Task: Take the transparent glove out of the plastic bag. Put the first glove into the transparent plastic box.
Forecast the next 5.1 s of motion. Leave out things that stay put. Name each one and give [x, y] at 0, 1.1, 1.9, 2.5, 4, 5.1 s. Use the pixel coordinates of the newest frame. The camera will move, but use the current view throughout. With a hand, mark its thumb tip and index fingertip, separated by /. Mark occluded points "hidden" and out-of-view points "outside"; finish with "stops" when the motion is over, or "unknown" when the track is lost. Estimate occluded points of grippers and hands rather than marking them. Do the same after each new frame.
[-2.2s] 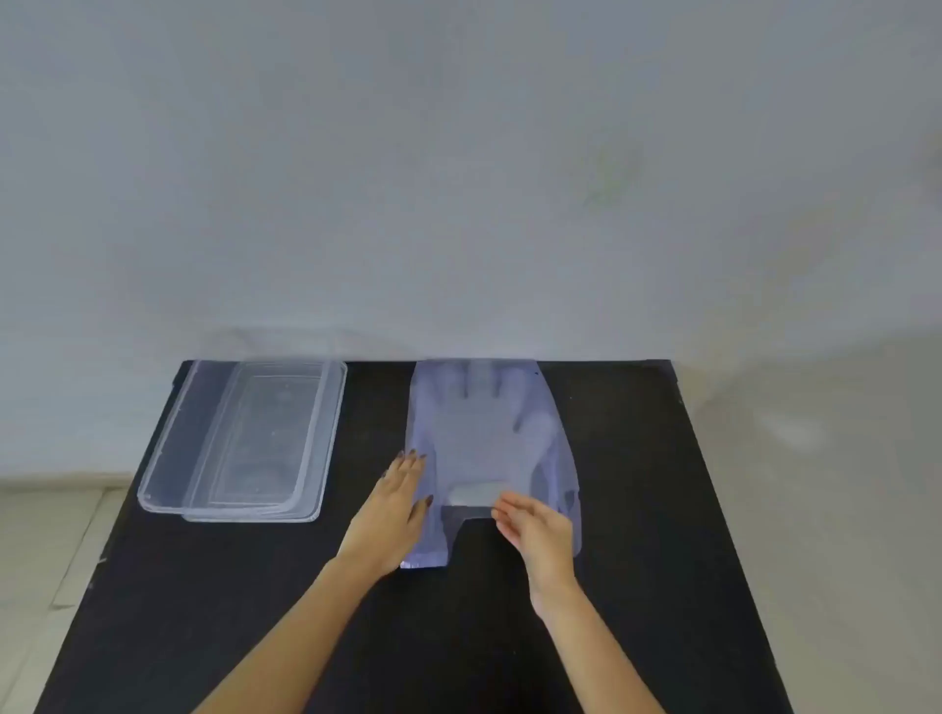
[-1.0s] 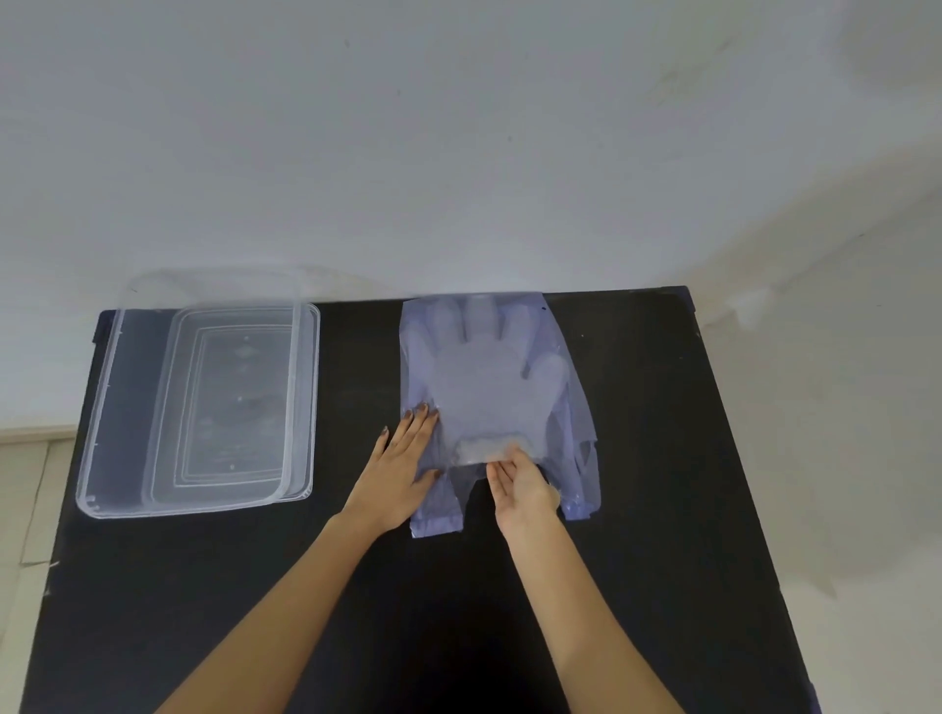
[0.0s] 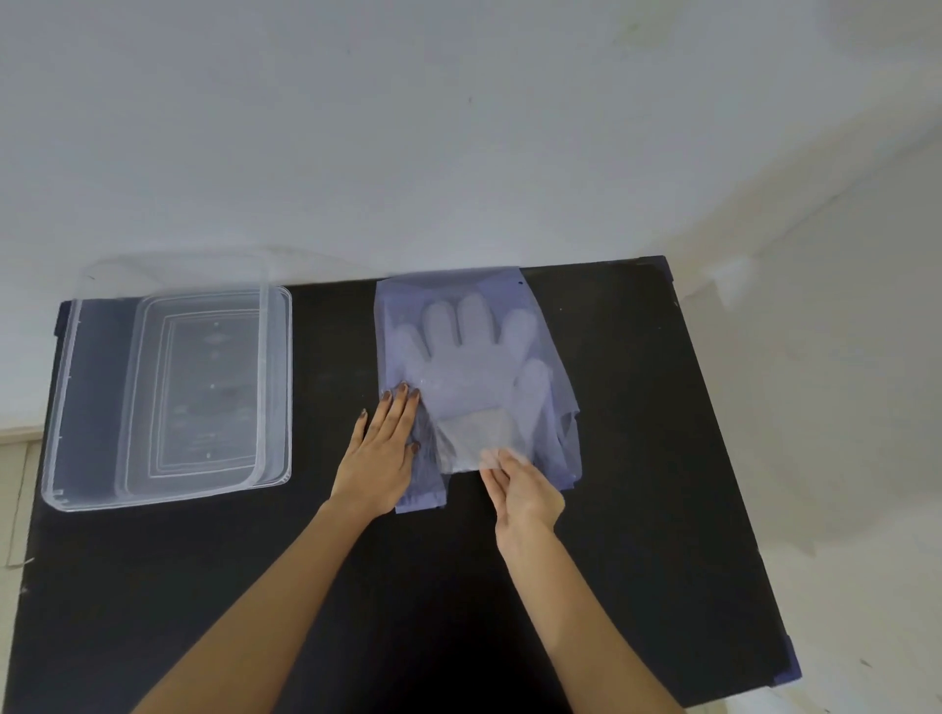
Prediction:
transparent plastic glove: [471, 380] [487, 453] [508, 558] [541, 606] [543, 620] [551, 649]
transparent plastic glove: [471, 380] [487, 449] [506, 548] [530, 584] [532, 593] [532, 593]
left hand: [414, 439]/[407, 389] [416, 440]/[411, 389] [422, 435]/[416, 390] [545, 695]/[539, 639] outside/[557, 710] outside
right hand: [497, 457]/[497, 457] [529, 524]/[531, 514] [576, 629]/[586, 608] [604, 673]/[614, 648] [606, 697]/[599, 646] [605, 635]/[595, 613]

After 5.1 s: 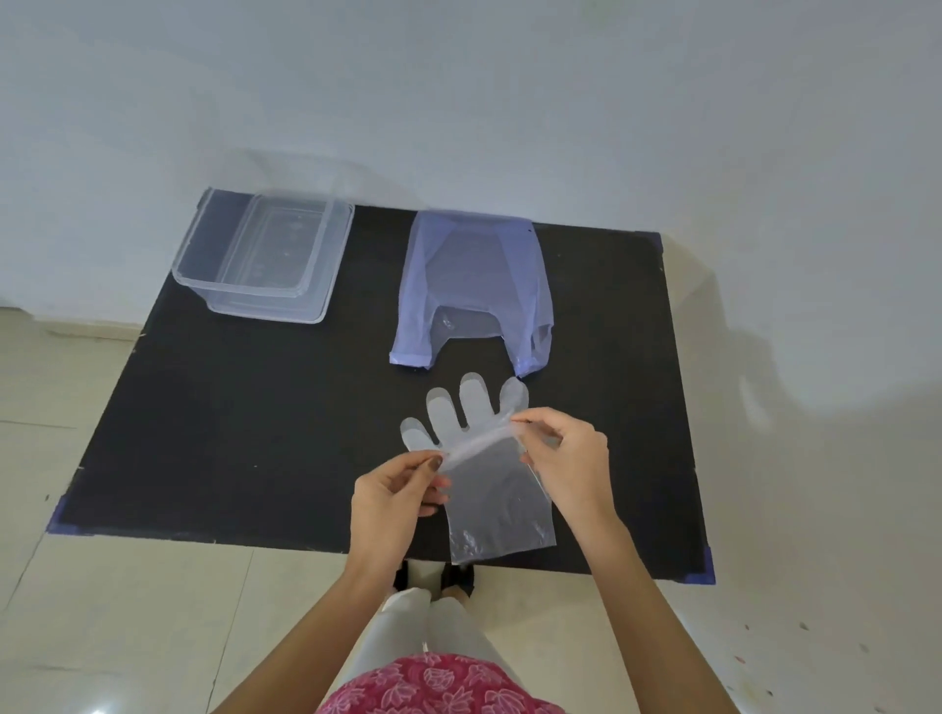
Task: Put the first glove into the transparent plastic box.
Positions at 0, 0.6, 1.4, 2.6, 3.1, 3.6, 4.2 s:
transparent plastic glove: [475, 437] [397, 380] [206, 235] [235, 156] [229, 150] [243, 206] [251, 224]
left hand: [432, 459]/[442, 453] [336, 364]/[349, 358] [175, 230]/[194, 232] [199, 180]/[216, 158] [187, 198]/[205, 158] [225, 255]/[228, 214] [245, 262]/[248, 251]
right hand: [516, 426]/[514, 414] [448, 333]/[441, 326] [273, 204]/[254, 187] [290, 134]/[291, 127] [282, 190]/[285, 175] [281, 247]/[288, 248] [281, 261]/[290, 266]

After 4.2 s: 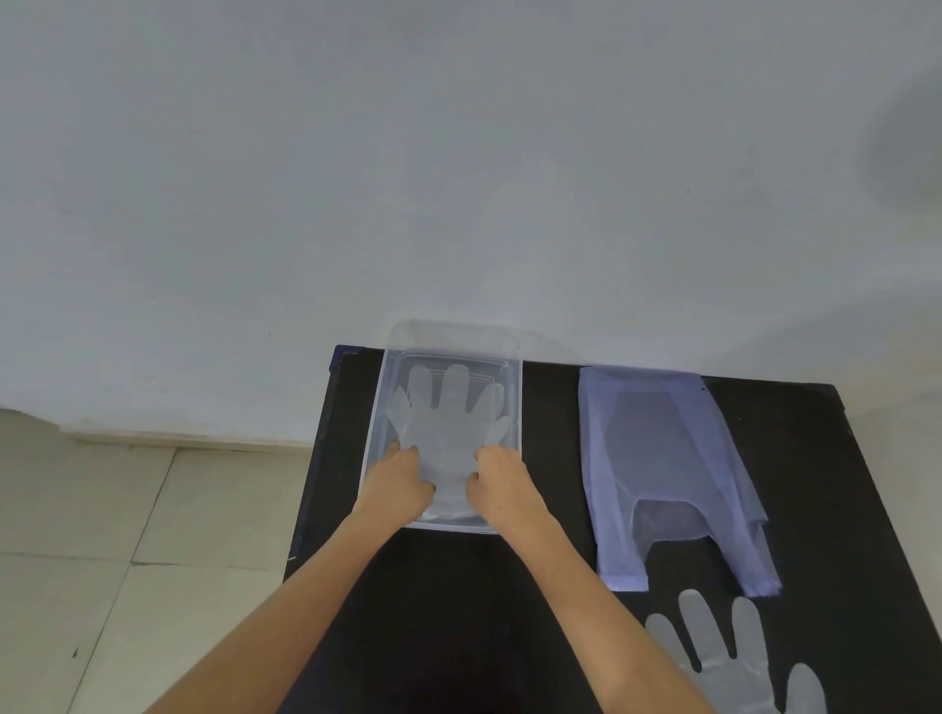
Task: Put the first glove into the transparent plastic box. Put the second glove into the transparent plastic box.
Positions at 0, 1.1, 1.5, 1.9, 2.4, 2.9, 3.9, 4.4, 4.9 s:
transparent plastic glove: [447, 436] [454, 429] [452, 433] [451, 430] [446, 435] [448, 433] [452, 458] stops
transparent plastic glove: [733, 682] [733, 682] [733, 682] [733, 682] [733, 682] [733, 682] [733, 682] [733, 682] outside
left hand: [432, 476]/[422, 450] [457, 472]/[452, 414] [471, 459]/[457, 405] [475, 465]/[468, 414] [444, 482]/[453, 479] [472, 485]/[482, 438] [534, 653]/[557, 633] outside outside
right hand: [473, 470]/[476, 470] [489, 449]/[482, 431] [508, 437]/[519, 407] [506, 437]/[517, 408] [502, 439]/[518, 408] [506, 436]/[518, 408] [677, 646]/[675, 609] outside outside

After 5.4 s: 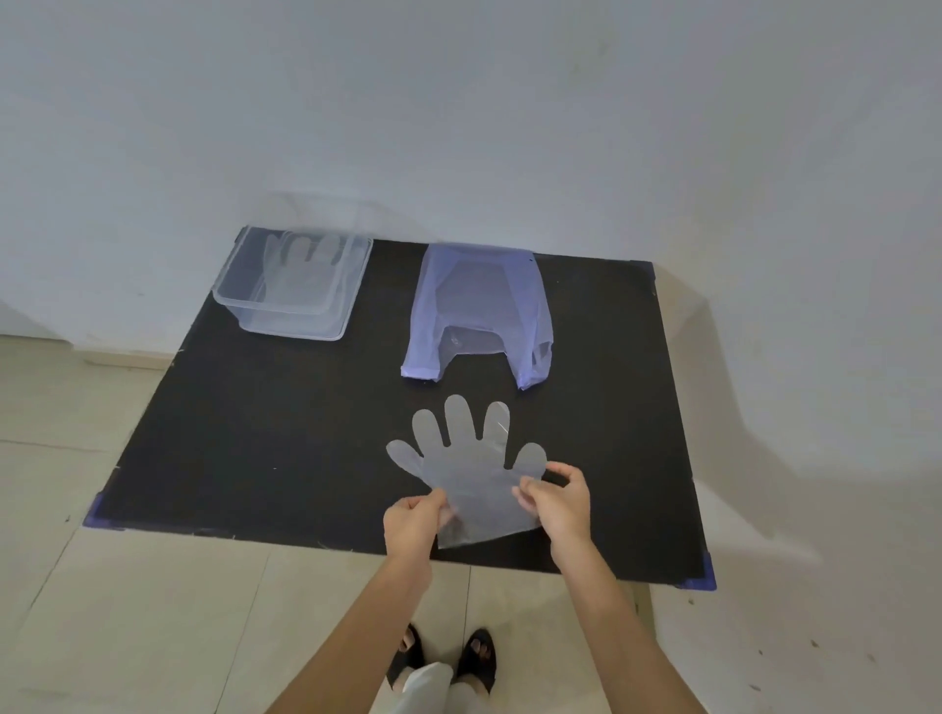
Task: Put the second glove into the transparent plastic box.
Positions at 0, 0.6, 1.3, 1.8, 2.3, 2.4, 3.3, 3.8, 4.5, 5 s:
transparent plastic glove: [471, 474] [428, 441] [311, 248] [284, 181] [298, 223] [307, 224] [312, 229] [306, 204] [317, 265] [319, 279]
left hand: [445, 502]/[441, 507] [373, 462]/[378, 428] [213, 212]/[228, 197] [191, 145]/[197, 127] [214, 197]/[237, 186] [220, 202]/[242, 194] [255, 199]/[267, 194] [232, 185]/[240, 149] [269, 265]/[268, 226] [271, 282]/[266, 246]
right hand: [522, 485]/[543, 466] [459, 416]/[458, 393] [307, 214]/[313, 196] [280, 131]/[296, 112] [304, 188]/[313, 167] [309, 190]/[317, 170] [300, 168]/[322, 157] [299, 185]/[325, 161] [306, 265]/[304, 262] [308, 282]/[314, 283]

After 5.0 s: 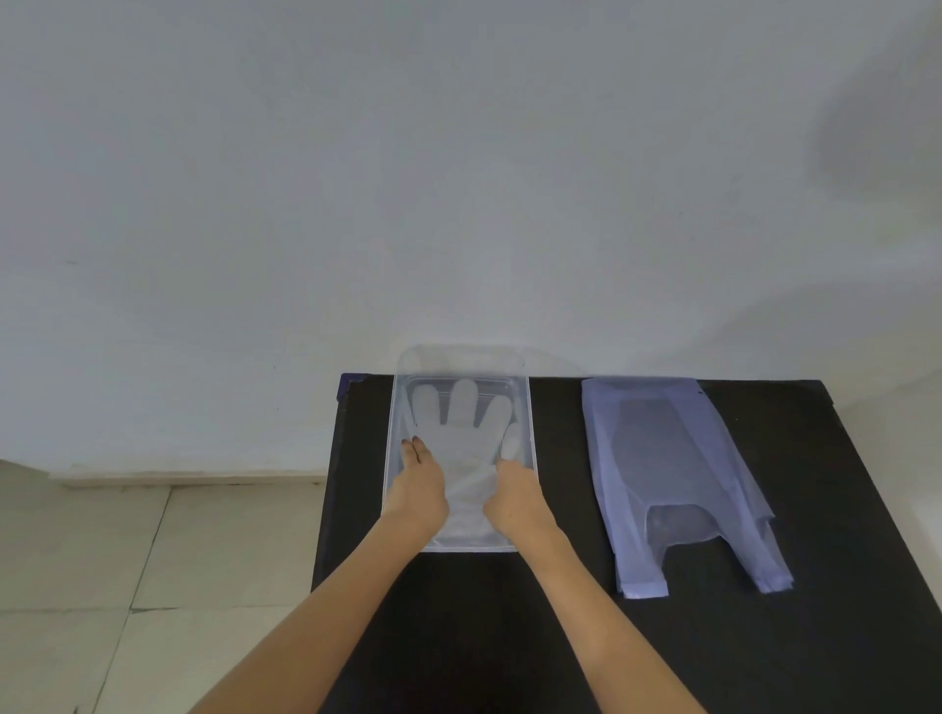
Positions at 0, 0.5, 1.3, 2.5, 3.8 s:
left hand: [434, 487]/[413, 430] [444, 484]/[452, 442] [490, 483]/[493, 473] [469, 514]/[486, 515] [494, 482]/[501, 481]
right hand: [492, 488]/[489, 480] [488, 497]/[489, 462] [522, 492]/[531, 462] [528, 493]/[533, 461] [531, 491]/[533, 462]

